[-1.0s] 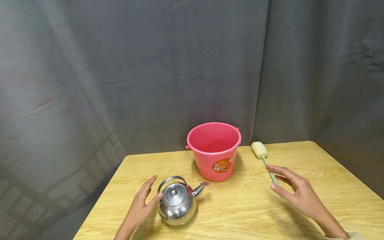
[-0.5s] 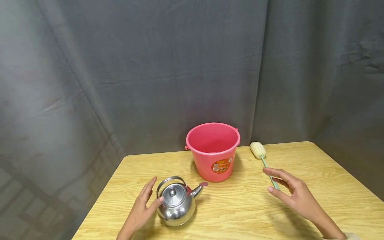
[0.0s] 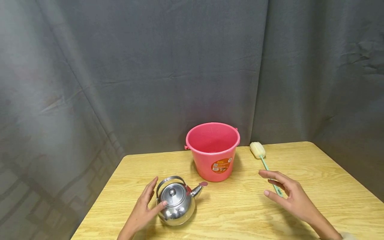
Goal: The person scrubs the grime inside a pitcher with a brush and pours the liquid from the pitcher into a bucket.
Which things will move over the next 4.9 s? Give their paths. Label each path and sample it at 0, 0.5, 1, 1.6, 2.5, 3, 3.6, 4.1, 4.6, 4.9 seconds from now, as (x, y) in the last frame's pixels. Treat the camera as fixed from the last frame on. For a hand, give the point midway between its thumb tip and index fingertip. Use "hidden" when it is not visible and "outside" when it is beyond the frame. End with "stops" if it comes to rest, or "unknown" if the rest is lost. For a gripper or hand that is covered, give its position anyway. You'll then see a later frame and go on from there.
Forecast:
left hand: (162, 191) (166, 193) (167, 196) (168, 197) unknown
right hand: (266, 183) (263, 186) (259, 188) (251, 192) (241, 196) (234, 198) (228, 199) (221, 200) (215, 199) (211, 199)

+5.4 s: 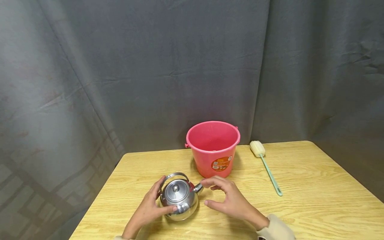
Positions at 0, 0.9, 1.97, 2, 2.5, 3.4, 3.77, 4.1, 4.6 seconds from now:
right hand: (204, 195) (201, 195) (194, 192) (193, 191) (189, 190) (180, 191) (179, 191) (177, 192) (176, 192)

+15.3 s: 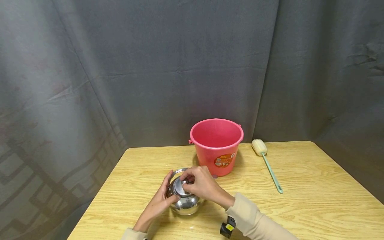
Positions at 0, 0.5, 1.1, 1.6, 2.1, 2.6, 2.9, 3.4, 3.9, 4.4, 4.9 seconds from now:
round steel kettle lid: (185, 185) (187, 186) (191, 186) (196, 185) (202, 184) (209, 183) (214, 182) (223, 183) (229, 185) (233, 187) (234, 189)
right hand: (184, 185) (186, 186) (191, 186) (195, 185) (202, 183) (211, 182) (216, 182) (225, 183) (231, 185) (235, 187) (236, 190)

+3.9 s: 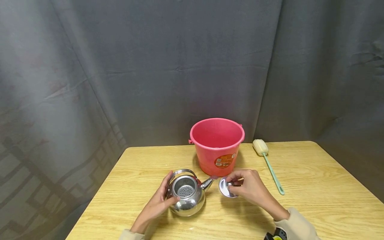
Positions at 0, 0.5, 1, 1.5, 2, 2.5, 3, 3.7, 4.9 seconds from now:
round steel kettle lid: (229, 187) (234, 188) (235, 190) (235, 192) (235, 193) stops
right hand: (231, 187) (235, 188) (236, 191) (236, 193) (236, 194) (236, 194) (235, 196) (235, 196) (233, 182)

